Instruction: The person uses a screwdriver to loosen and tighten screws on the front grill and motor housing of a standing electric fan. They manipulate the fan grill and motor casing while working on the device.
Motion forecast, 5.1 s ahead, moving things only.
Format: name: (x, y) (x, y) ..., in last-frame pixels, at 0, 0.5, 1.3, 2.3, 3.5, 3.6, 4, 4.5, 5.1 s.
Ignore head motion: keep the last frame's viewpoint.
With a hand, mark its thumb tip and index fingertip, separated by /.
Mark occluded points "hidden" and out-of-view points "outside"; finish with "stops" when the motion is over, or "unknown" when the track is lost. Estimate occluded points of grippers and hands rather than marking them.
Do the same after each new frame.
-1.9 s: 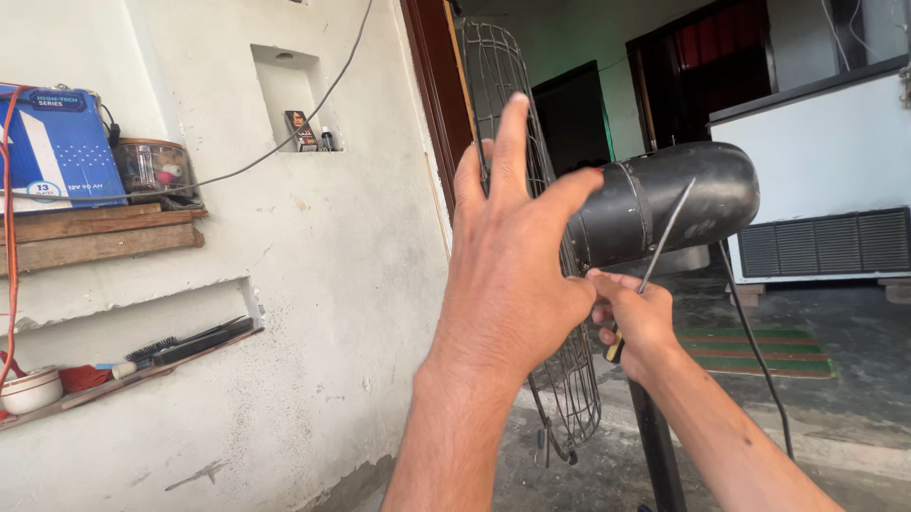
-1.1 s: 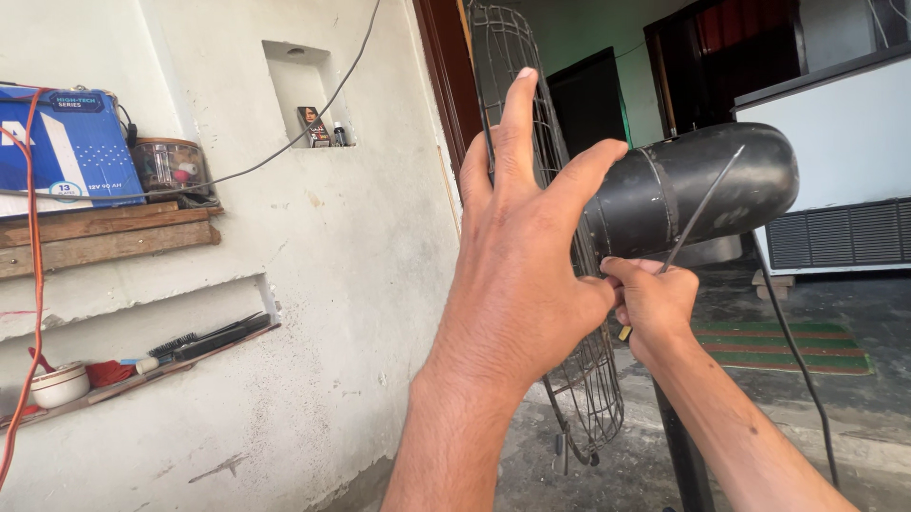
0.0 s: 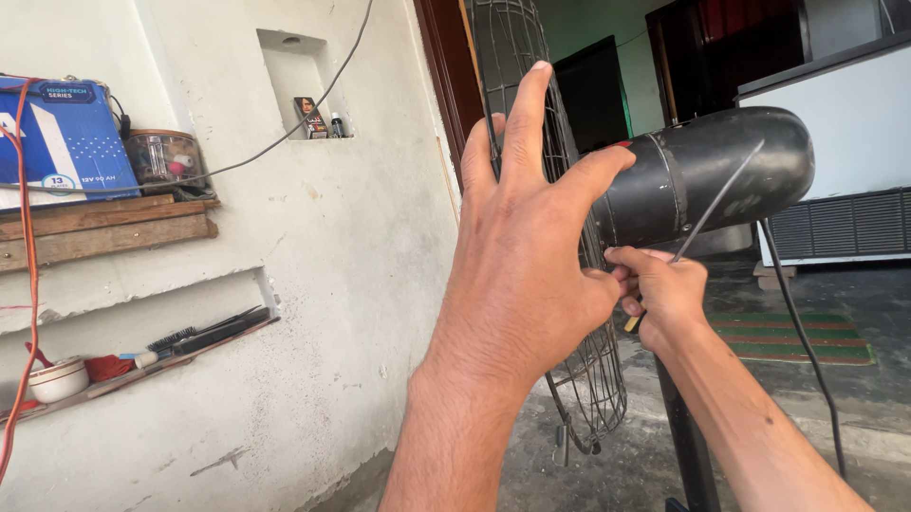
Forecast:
screwdriver with yellow and black handle: (689, 242) (673, 246) (734, 189) (702, 314) (637, 328) (641, 330) (643, 328) (633, 323) (642, 332)
left hand: (605, 276)/(629, 160) (590, 254)/(588, 154) (695, 264)/(707, 241) (713, 330)/(705, 328) (646, 327)/(631, 297) (649, 331)/(633, 299) (655, 340)/(641, 309) (650, 340)/(644, 318) (655, 344)/(666, 323)
right hand: (611, 252)/(621, 261) (607, 258)/(610, 267) (635, 255)/(624, 264) (695, 358)/(677, 354) (708, 392)/(670, 384) (708, 390)/(666, 379) (719, 405)/(682, 388) (715, 413)/(683, 406) (706, 410)/(676, 396)

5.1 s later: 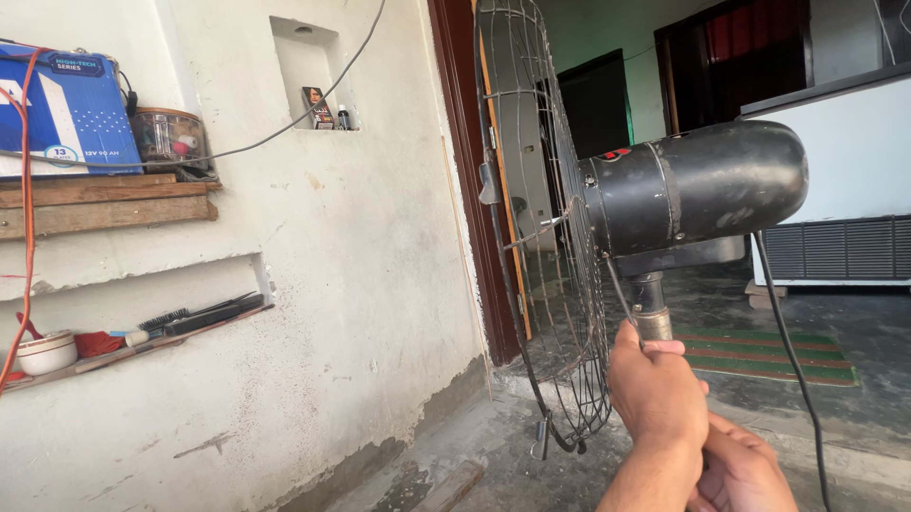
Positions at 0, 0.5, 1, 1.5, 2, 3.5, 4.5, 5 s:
left hand: (652, 350)/(664, 330) (648, 355)/(642, 316) (653, 359)/(635, 320) (654, 358)/(636, 323) (652, 358)/(634, 319) (632, 343)/(601, 298) (632, 338)/(630, 304) (623, 342)/(635, 311)
right hand: (697, 421)/(667, 405) (698, 405)/(655, 407) (702, 426)/(673, 413) (706, 424)/(671, 420) (698, 423)/(669, 412) (698, 418)/(668, 406) (665, 417)/(651, 401) (668, 416)/(647, 404)

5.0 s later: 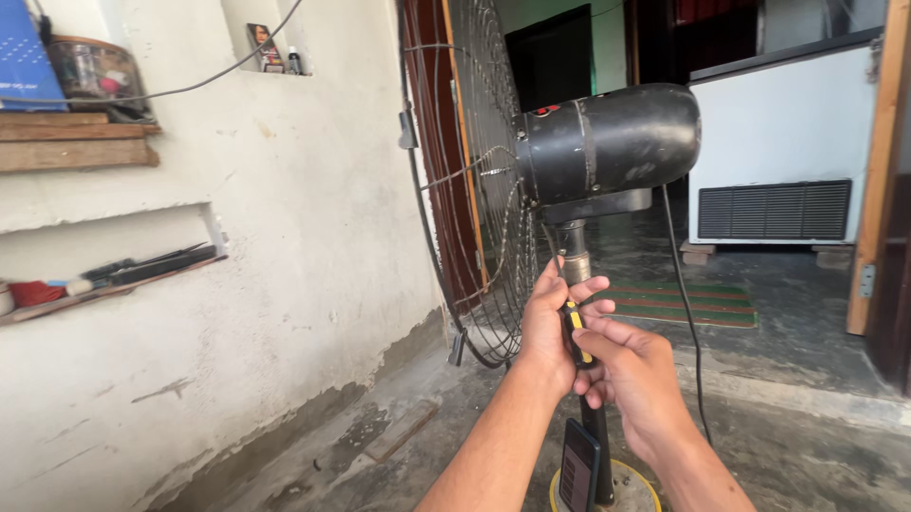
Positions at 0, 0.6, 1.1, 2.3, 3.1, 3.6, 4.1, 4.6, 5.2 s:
right hand: (581, 335)/(568, 328) (583, 340)/(575, 325) (584, 341)/(581, 321) (584, 343)/(584, 321) (581, 343)/(579, 326) (593, 344)/(578, 345) (591, 347)/(582, 343) (585, 349)/(578, 337) (592, 346)/(580, 345)

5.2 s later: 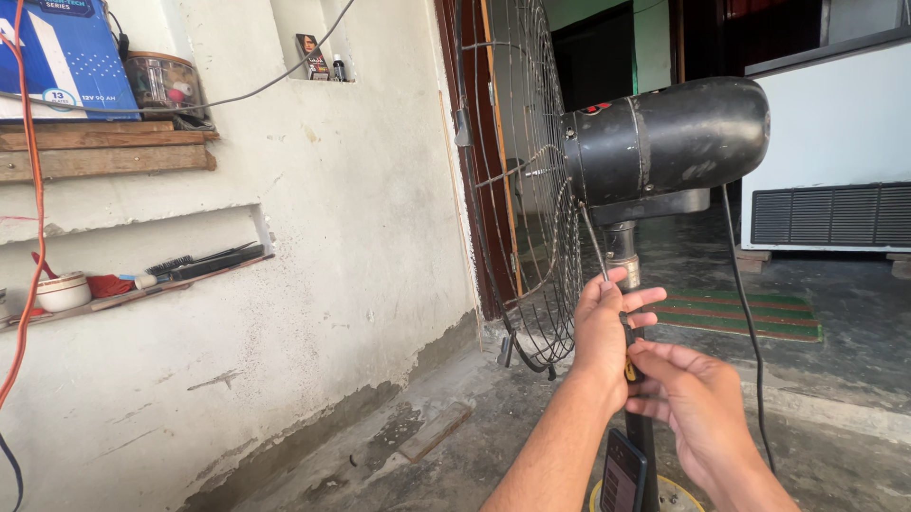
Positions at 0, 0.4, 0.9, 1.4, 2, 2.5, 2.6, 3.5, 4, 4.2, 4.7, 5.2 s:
left hand: (609, 283)/(627, 271) (621, 289)/(632, 280) (611, 288)/(628, 277) (614, 287)/(630, 277) (608, 293)/(621, 279) (613, 292)/(621, 276) (608, 289)/(620, 273) (617, 291)/(637, 280) (614, 295)/(630, 284) (613, 299)/(622, 286) (620, 298)/(617, 282) (622, 297)/(620, 279)
right hand: (642, 353)/(628, 352) (647, 360)/(627, 356) (645, 358)/(627, 353) (645, 361)/(629, 350) (634, 364)/(628, 350) (640, 358)/(625, 351) (646, 355)/(626, 357) (598, 235)/(589, 245) (590, 217)/(587, 225) (582, 225)/(579, 236) (592, 216)/(586, 227) (591, 211)/(585, 222)

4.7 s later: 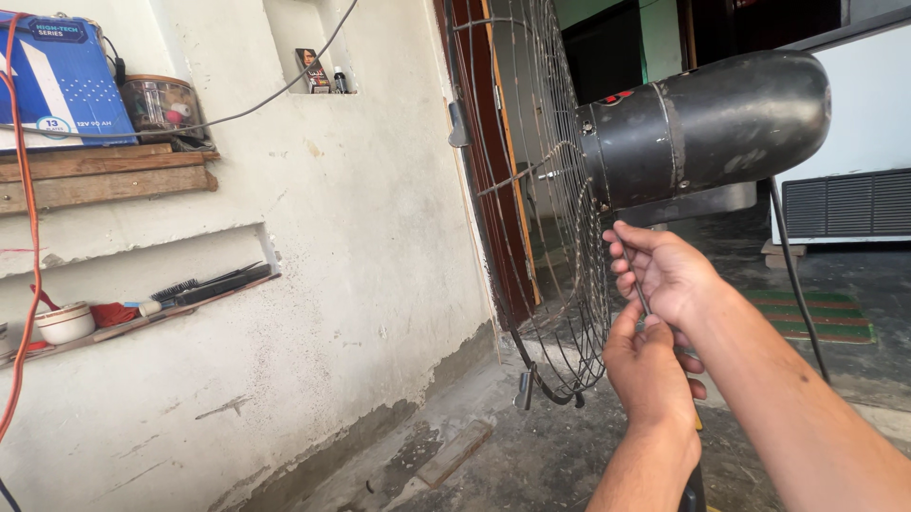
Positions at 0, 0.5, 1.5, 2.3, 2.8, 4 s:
left hand: (660, 320)/(652, 300) (662, 319)/(656, 296) (676, 325)/(666, 331) (673, 348)/(667, 360) (666, 348)/(668, 366) (641, 347)/(660, 351)
right hand: (618, 224)/(611, 237) (617, 218)/(610, 231) (611, 211)/(612, 215) (612, 208)/(609, 213) (612, 211)/(611, 215) (617, 237)/(612, 233)

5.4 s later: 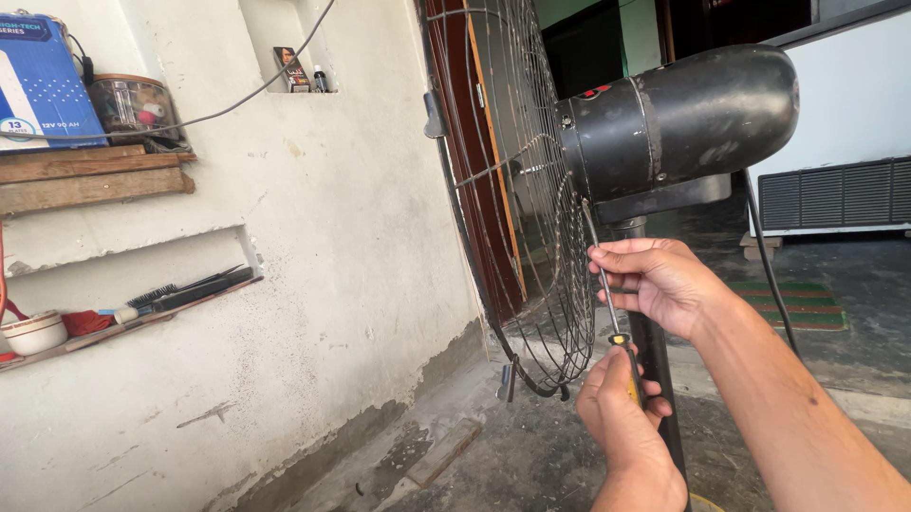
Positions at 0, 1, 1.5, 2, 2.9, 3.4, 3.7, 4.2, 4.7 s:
screwdriver with yellow and black handle: (612, 310) (604, 307) (607, 307) (607, 309) (607, 330) stops
left hand: (616, 348)/(634, 355) (595, 342)/(629, 352) (611, 345)/(624, 358) (589, 342)/(639, 357) (602, 383)/(636, 403) (610, 390)/(638, 413) stops
right hand: (600, 253)/(592, 252) (601, 264)/(593, 259) (594, 265)/(593, 261) (601, 258)/(589, 258) (593, 206)/(588, 216) (587, 203)/(595, 213) stops

